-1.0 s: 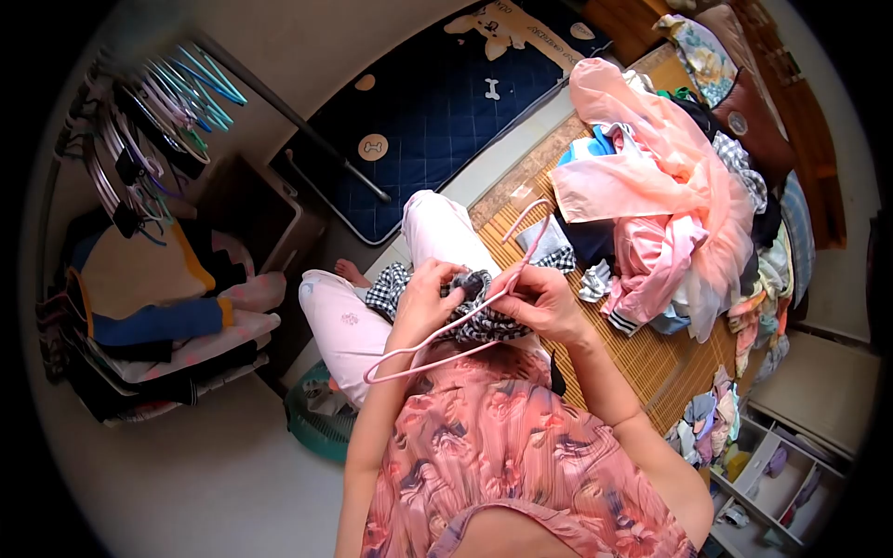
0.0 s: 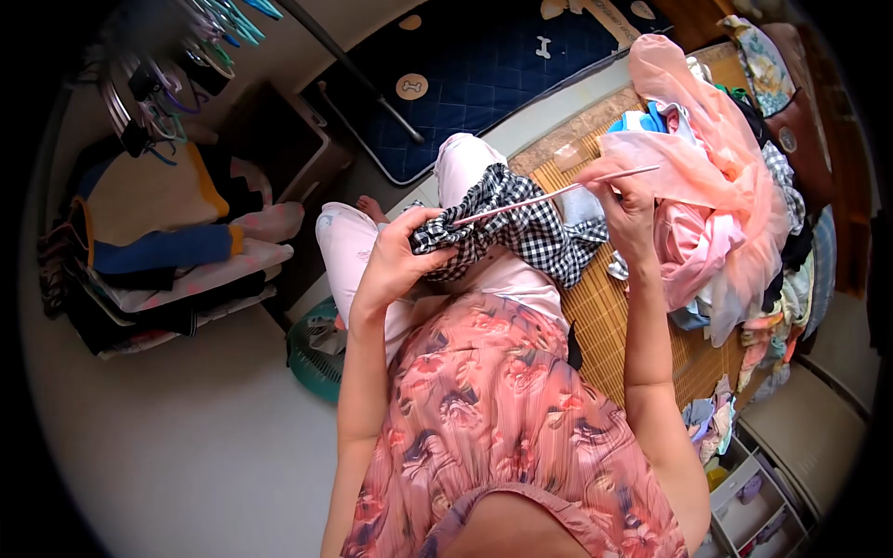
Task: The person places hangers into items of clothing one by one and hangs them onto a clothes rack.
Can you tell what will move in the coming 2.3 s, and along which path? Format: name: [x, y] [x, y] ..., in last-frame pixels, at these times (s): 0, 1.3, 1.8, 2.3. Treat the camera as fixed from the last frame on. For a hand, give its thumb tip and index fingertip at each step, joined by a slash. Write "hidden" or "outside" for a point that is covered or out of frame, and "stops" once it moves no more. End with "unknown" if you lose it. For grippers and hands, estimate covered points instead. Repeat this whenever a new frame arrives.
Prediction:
pink wire hanger: [541, 198] [510, 220] [531, 205] [543, 200]
black-and-white checkered garment: [509, 223] [493, 231] [500, 231] [508, 234]
left hand: [451, 256]/[449, 223] [454, 256]/[452, 234] [444, 256]/[441, 210] [427, 250]/[420, 212]
right hand: [586, 180]/[581, 176] [548, 200]/[546, 198] [544, 196]/[533, 199] [559, 187]/[544, 190]

